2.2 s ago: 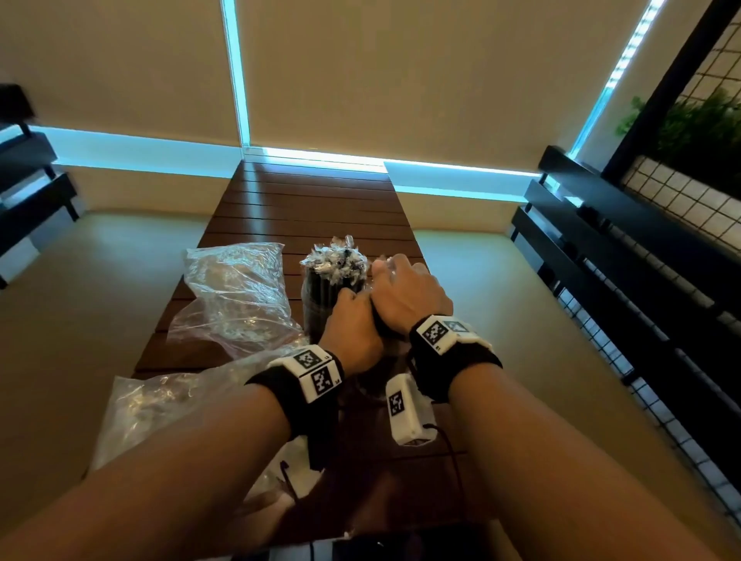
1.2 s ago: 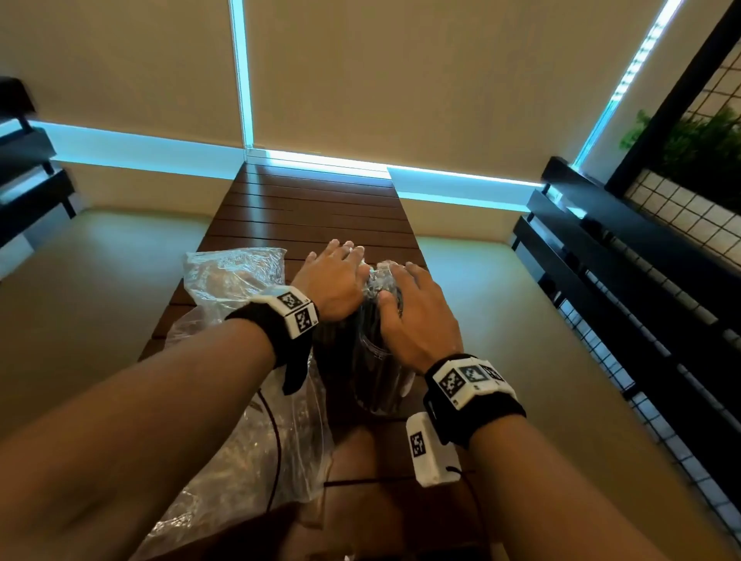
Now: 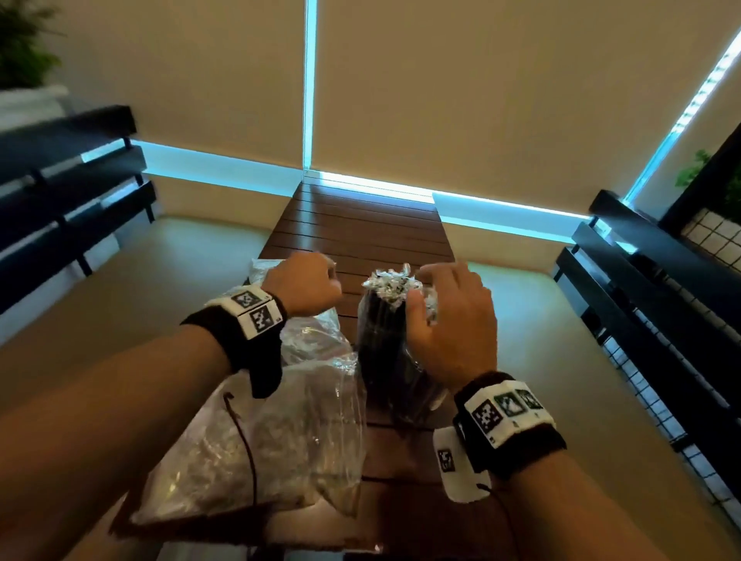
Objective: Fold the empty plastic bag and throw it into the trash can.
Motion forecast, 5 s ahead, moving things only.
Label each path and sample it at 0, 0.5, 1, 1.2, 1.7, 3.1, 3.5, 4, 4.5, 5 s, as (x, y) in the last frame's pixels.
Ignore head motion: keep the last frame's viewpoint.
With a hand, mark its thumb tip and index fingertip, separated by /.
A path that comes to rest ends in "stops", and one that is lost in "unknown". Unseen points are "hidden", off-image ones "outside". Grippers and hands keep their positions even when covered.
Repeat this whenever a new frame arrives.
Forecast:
clear plastic bag: (266, 440) (249, 436) (214, 403) (166, 368) (232, 432) (251, 427) (256, 420) (247, 436) (242, 437) (260, 365)
left hand: (330, 284)/(329, 294) (208, 426)/(171, 419) (220, 322)/(205, 305) (199, 234)/(219, 213) (250, 470)/(253, 460) (234, 487)/(249, 462) (235, 504)/(244, 472) (222, 445)/(230, 426) (215, 450)/(238, 417) (256, 383)/(283, 365)
right hand: (409, 291)/(414, 278) (296, 467)/(285, 439) (264, 316)/(233, 242) (255, 240)/(241, 205) (299, 468)/(292, 449) (297, 468)/(290, 446) (289, 444)/(296, 437) (274, 431)/(277, 425) (256, 438)/(282, 437) (255, 342)/(290, 329)

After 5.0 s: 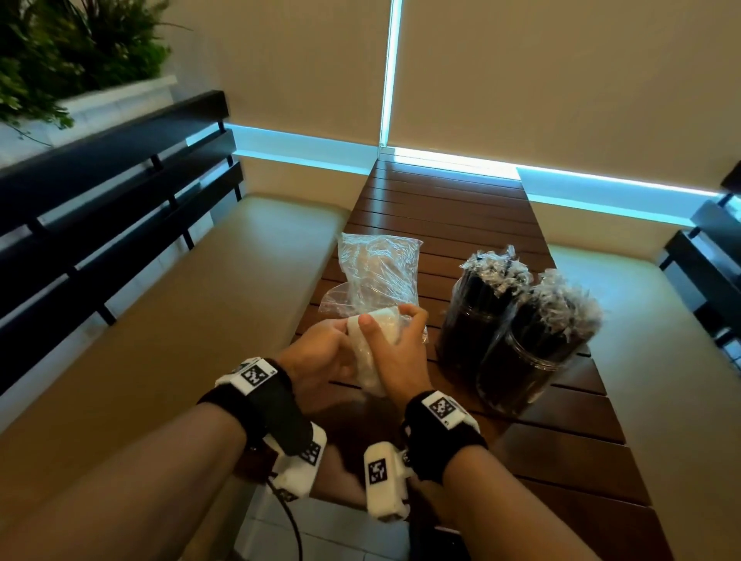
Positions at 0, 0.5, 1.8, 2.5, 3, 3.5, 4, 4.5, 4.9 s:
clear plastic bag: (370, 341) (404, 304) (379, 320) (372, 297) hidden hidden hidden hidden hidden
clear plastic zip bag: (377, 272) (375, 276) (343, 251) (354, 278) (370, 349) (360, 348) (345, 344) (355, 358) (336, 344)
left hand: (361, 357)/(386, 342) (347, 264)/(333, 256) (241, 292)/(240, 227) (312, 274)/(316, 256) (329, 437)/(339, 429) (339, 438)/(348, 423) (333, 412)/(335, 407) (331, 430)/(334, 405) (325, 383)/(331, 380)
right hand: (363, 318)/(392, 308) (399, 282)/(417, 285) (372, 292)/(373, 287) (346, 300)/(357, 230) (390, 440)/(387, 429) (382, 427)/(392, 419) (366, 434)/(368, 389) (378, 412)/(384, 401) (344, 401)/(346, 360)

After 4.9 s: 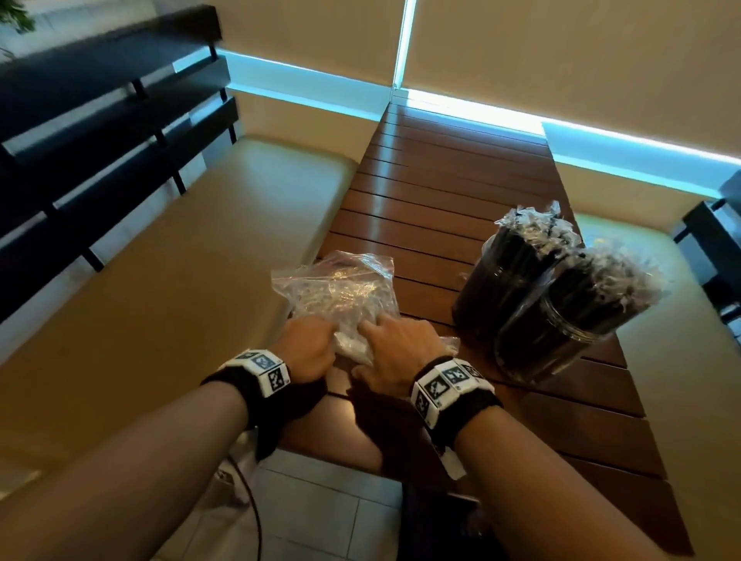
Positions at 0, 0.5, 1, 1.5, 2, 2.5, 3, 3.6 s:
clear plastic zip bag: (345, 303) (333, 312) (342, 325) (342, 333) (344, 332) (357, 263) (414, 169) outside
left hand: (336, 345)/(342, 342) (323, 333)/(320, 343) (319, 378)/(317, 349) (319, 332)/(310, 339) (329, 338)/(323, 321) (339, 256)/(347, 254) (434, 115)/(422, 91) outside
right hand: (358, 365)/(360, 321) (330, 364)/(334, 331) (357, 341)/(359, 340) (359, 353)/(368, 340) (373, 346)/(370, 342) (373, 252)/(364, 253) (441, 115)/(441, 120) unknown

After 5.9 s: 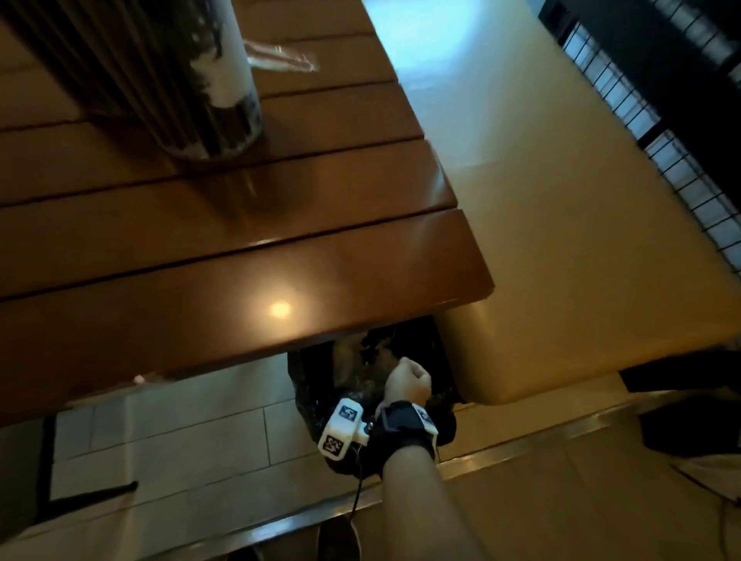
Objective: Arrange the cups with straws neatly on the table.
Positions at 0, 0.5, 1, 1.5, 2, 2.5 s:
clear cup of black straws: (64, 52) (64, 52) (64, 52) outside outside outside
clear cup of black straws: (191, 75) (191, 75) outside outside outside outside

